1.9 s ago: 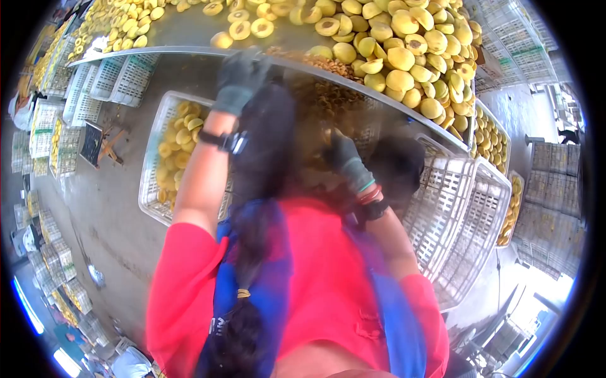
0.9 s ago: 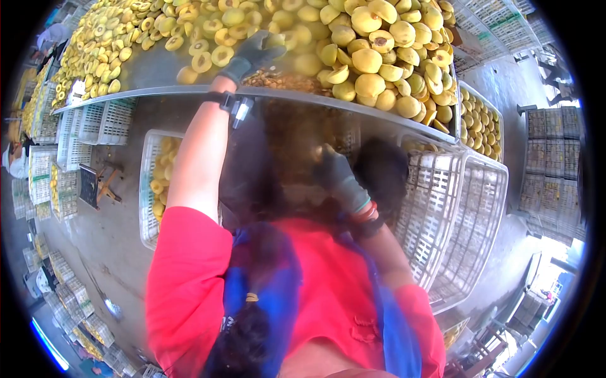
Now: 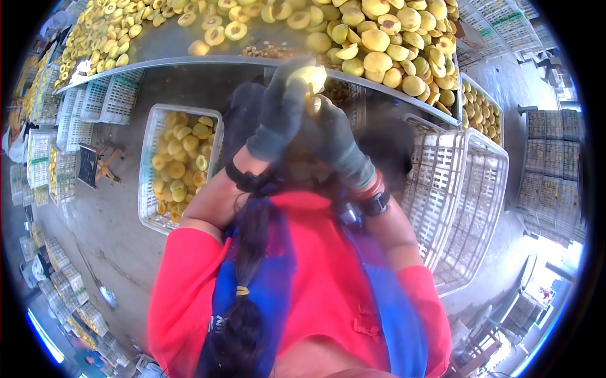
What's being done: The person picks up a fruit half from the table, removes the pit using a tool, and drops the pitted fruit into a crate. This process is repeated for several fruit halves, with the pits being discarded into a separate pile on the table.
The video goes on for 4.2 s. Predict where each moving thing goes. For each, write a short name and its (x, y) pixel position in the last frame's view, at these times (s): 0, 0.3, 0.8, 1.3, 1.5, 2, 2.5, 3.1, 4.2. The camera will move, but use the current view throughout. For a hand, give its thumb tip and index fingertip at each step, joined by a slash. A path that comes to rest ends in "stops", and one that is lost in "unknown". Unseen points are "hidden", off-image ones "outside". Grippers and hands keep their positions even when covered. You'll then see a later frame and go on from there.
small metal pitting knife: (315, 102) (306, 114) (302, 130) (317, 124) (325, 123) (327, 91) (328, 89) (322, 93) (302, 113)
yellow peach half: (309, 78) (310, 92) (188, 90) hidden hidden hidden hidden hidden hidden
yellow peach half: hidden hidden hidden hidden hidden (303, 28) (317, 70) (311, 73) (306, 91)
left hand: (301, 80)/(308, 64) (301, 83)/(313, 73) (194, 84)/(187, 79) (298, 15)/(293, 2) (302, 16)/(303, 6) (307, 29)/(304, 19) (313, 69)/(313, 52) (310, 80)/(308, 54) (305, 95)/(307, 72)
right hand: (301, 115)/(301, 105) (298, 135)/(293, 133) (300, 146)/(305, 144) (312, 134)/(317, 128) (325, 134)/(325, 128) (318, 101)/(325, 95) (314, 102)/(320, 91) (307, 110)/(300, 95) (298, 127)/(297, 134)

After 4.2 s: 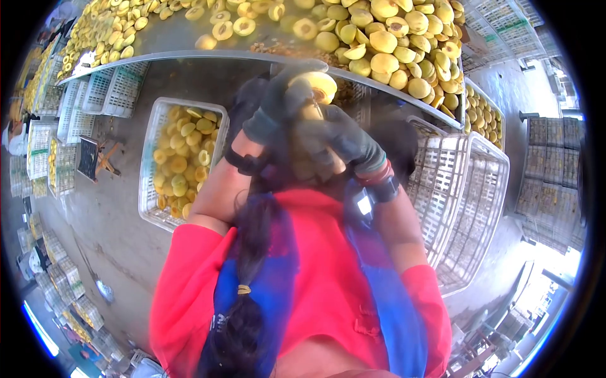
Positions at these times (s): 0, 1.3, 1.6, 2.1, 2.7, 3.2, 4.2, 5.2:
small metal pitting knife: (313, 110) (313, 119) (323, 117) (330, 107) (331, 90) (332, 93) (328, 98) (307, 121)
yellow peach half: (305, 29) (305, 29) (305, 29) (303, 36) (316, 66) (323, 72) (320, 75) (275, 77)
left hand: (317, 91)/(319, 69) (202, 83)/(190, 77) (297, 23)/(288, 8) (305, 38)/(295, 24) (315, 68)/(317, 52) (318, 76)/(316, 61) (319, 86)/(320, 65) (256, 66)/(266, 65)
right hand: (309, 123)/(307, 130) (306, 130)/(307, 125) (320, 128)/(317, 120) (321, 116)/(325, 112) (316, 99)/(322, 96) (322, 101)/(315, 93) (314, 122)/(308, 103) (302, 143)/(299, 140)

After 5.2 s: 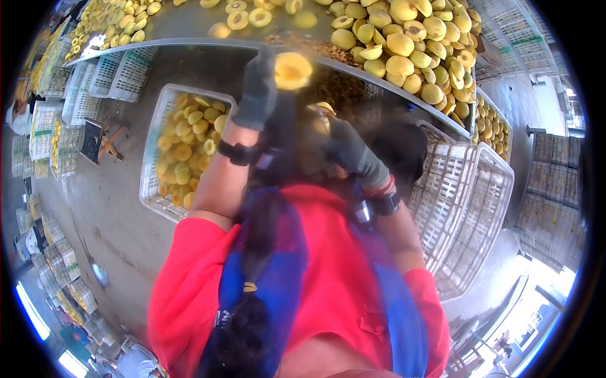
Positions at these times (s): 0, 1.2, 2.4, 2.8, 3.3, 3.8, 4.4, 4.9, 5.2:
small metal pitting knife: (321, 118) (347, 103) (345, 93) (343, 96) (338, 97) (333, 103) (328, 126) (325, 117) (337, 113)
yellow peach half: (305, 19) (319, 14) (334, 69) (335, 70) (333, 74) (333, 80) (216, 109) hidden hidden
left hand: (273, 57)/(283, 58) (323, 4)/(325, 7) (339, 81)/(344, 63) (333, 78)/(341, 63) (327, 84)/(331, 67) (330, 88)/(338, 78) (215, 107)/(212, 100) (252, 29)/(245, 16) (302, 6)/outside
right hand: (315, 140)/(312, 137) (335, 111)/(340, 108) (330, 103)/(321, 94) (329, 112)/(318, 97) (322, 114)/(318, 96) (320, 119)/(313, 106) (318, 138)/(322, 140) (315, 139)/(317, 129) (333, 130)/(326, 129)

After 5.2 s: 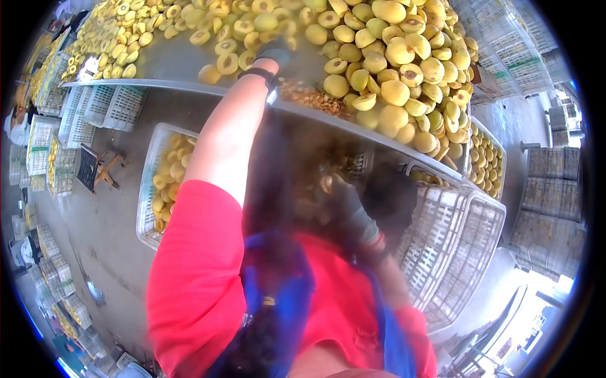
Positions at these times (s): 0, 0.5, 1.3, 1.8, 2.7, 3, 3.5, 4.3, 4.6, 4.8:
small metal pitting knife: (327, 180) (359, 141) (347, 175) (335, 174) (325, 167) (322, 173) (317, 189) (321, 188) (334, 186) (330, 174)
yellow peach half: hidden (320, 86) (317, 156) (327, 165) (325, 157) (326, 158) (319, 166) (246, 154) hidden hidden
left hand: (294, 48)/(282, 34) (325, 89)/(323, 68) (322, 153)/(323, 139) (326, 166)/(335, 150) (322, 159)/(330, 145) (326, 162)/(332, 147) (322, 168)/(322, 152) (220, 134)/(244, 132) (178, 164)/(170, 159) (196, 105)/(182, 94)
right hand: (321, 199)/(315, 197) (345, 151)/(352, 139) (334, 180)/(339, 170) (317, 186)/(322, 175) (314, 181)/(304, 175) (313, 184)/(299, 181) (307, 208)/(302, 202) (307, 207)/(305, 196) (321, 190)/(328, 171) (324, 184)/(327, 177)

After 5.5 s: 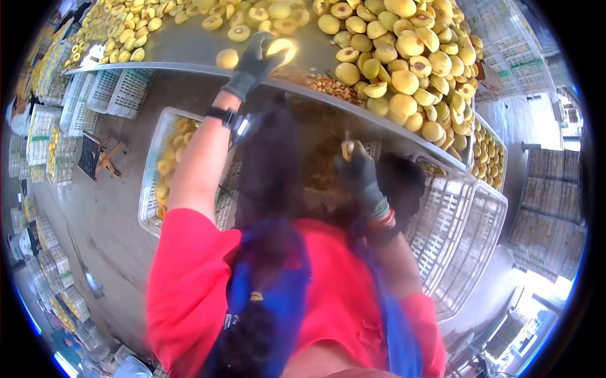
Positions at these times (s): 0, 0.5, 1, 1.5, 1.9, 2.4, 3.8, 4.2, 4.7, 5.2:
small metal pitting knife: (347, 146) (344, 142) (349, 153) (341, 150) (342, 153) (337, 150) (324, 189) (332, 165) (333, 160) (328, 130)
yellow peach half: (281, 52) (325, 125) (341, 137) (340, 138) (339, 137) (340, 136) (320, 147) hidden hidden hidden
orange-tinged peach half: (227, 59) (227, 59) (227, 59) (227, 59) (227, 59) (227, 59) (227, 59) (227, 59) (245, 61) (277, 67)
left hand: (282, 53)/(273, 40) (325, 125)/(327, 103) (335, 136)/(339, 117) (337, 143)/(343, 126) (335, 145)/(341, 125) (336, 144)/(339, 121) (316, 133)/(322, 130) (191, 151)/(183, 147) (235, 54)/(231, 48) (257, 55)/(278, 51)
right hand: (338, 157)/(343, 149) (331, 154)/(345, 149) (333, 169)/(334, 160) (328, 162)/(329, 155) (328, 177)/(323, 162) (325, 165)/(323, 152) (317, 206)/(315, 203) (334, 173)/(336, 168) (332, 174)/(333, 168) (320, 146)/(324, 138)

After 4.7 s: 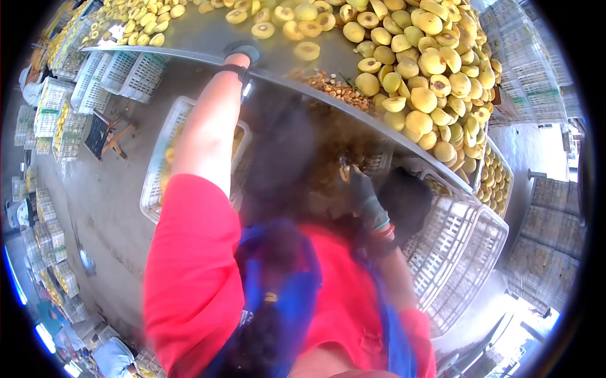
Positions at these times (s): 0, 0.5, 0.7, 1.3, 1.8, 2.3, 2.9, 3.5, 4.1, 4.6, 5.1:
small metal pitting knife: (344, 169) (346, 141) (344, 138) (351, 174) (364, 170) (368, 165) (353, 166) (353, 186) (347, 164) (352, 159) (343, 180)
orange-tinged peach half: (268, 60) (301, 70) (328, 111) (359, 148) (354, 134) (359, 149) (370, 166) (345, 136) (337, 137) (358, 156) (356, 159)
left hand: (257, 51)/(254, 44) (283, 56)/(304, 55) (310, 92)/(337, 93) (348, 142)/(361, 132) (343, 130)/(356, 111) (350, 163)/(369, 126) (361, 168)/(377, 149) (325, 118)/(355, 111) (308, 117)/(346, 113) (345, 150)/(365, 133) (352, 141)/(359, 134)
right hand: (341, 183)/(343, 178) (336, 156)/(341, 149) (333, 152)/(343, 145) (338, 191)/(336, 188) (350, 190)/(348, 180) (353, 179)/(361, 166) (337, 186)/(339, 175) (342, 207)/(344, 209) (338, 180)/(346, 167) (334, 176)/(342, 159) (333, 204)/(326, 187)

